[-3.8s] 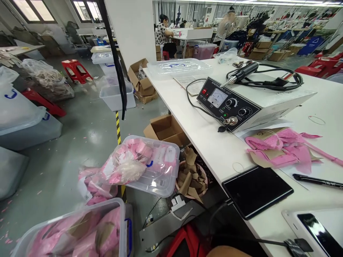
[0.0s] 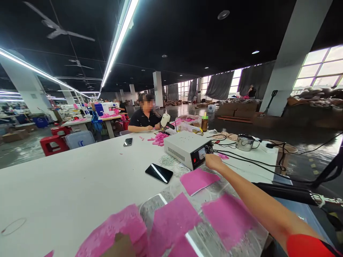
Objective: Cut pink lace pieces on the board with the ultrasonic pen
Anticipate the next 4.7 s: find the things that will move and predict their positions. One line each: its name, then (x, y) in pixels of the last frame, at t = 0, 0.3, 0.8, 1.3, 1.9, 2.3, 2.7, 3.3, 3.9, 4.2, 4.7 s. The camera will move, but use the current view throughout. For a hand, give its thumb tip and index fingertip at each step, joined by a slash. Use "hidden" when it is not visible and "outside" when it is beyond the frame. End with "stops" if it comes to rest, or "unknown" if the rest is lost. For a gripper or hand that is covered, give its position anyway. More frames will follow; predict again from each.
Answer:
pink fabric bundle wrapped in brown card: hidden hidden outside outside (183, 256) outside outside (181, 252) (186, 254) outside (186, 254)
wooden pencil: hidden hidden hidden hidden (219, 219) (209, 247) (211, 234) (212, 218) (214, 231) (214, 233) (212, 236)

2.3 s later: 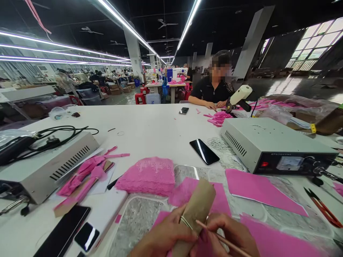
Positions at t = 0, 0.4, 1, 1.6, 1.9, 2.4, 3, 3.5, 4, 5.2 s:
pink fabric bundle wrapped in brown card: (192, 218) (191, 216) (193, 214) (197, 219) (197, 222) (197, 220) (197, 217) (197, 217) hidden (196, 220)
wooden pencil: (225, 241) (235, 236) (248, 230) (241, 239) (240, 240) (234, 238) (237, 237) (249, 238) (243, 237) (257, 240)
left hand: (196, 239)/(203, 212) (196, 239)/(202, 212) (192, 244)/(203, 222) (192, 253)/(207, 215) (193, 252)/(208, 231) (203, 243)/(212, 219) (202, 243)/(209, 226) (195, 249)/(208, 227) unknown

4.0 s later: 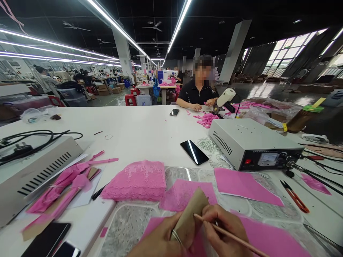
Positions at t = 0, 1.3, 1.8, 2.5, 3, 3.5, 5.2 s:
wooden pencil: (232, 236) (244, 238) (246, 239) (237, 235) (254, 234) (241, 232) (228, 237)
right hand: (204, 218)/(206, 229) (207, 215)/(210, 229) (207, 215)/(210, 230) (207, 213)/(209, 226) (211, 214)/(213, 225) (211, 212)/(211, 222) (206, 223)/(210, 237)

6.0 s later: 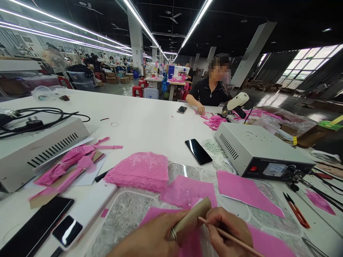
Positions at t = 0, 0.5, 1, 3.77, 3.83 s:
pink fabric bundle wrapped in brown card: (189, 222) (189, 222) (189, 221) (138, 137) (139, 140)
wooden pencil: (232, 237) (233, 236) (233, 238) (280, 196) (279, 196)
left hand: (174, 252)/(194, 235) (177, 251)/(195, 238) (176, 251)/(199, 236) (136, 140)/(134, 133) (140, 150)/(142, 142)
right hand: (208, 220)/(210, 233) (209, 217)/(209, 228) (208, 219)/(209, 228) (288, 207)/(298, 209) (290, 207)/(298, 209)

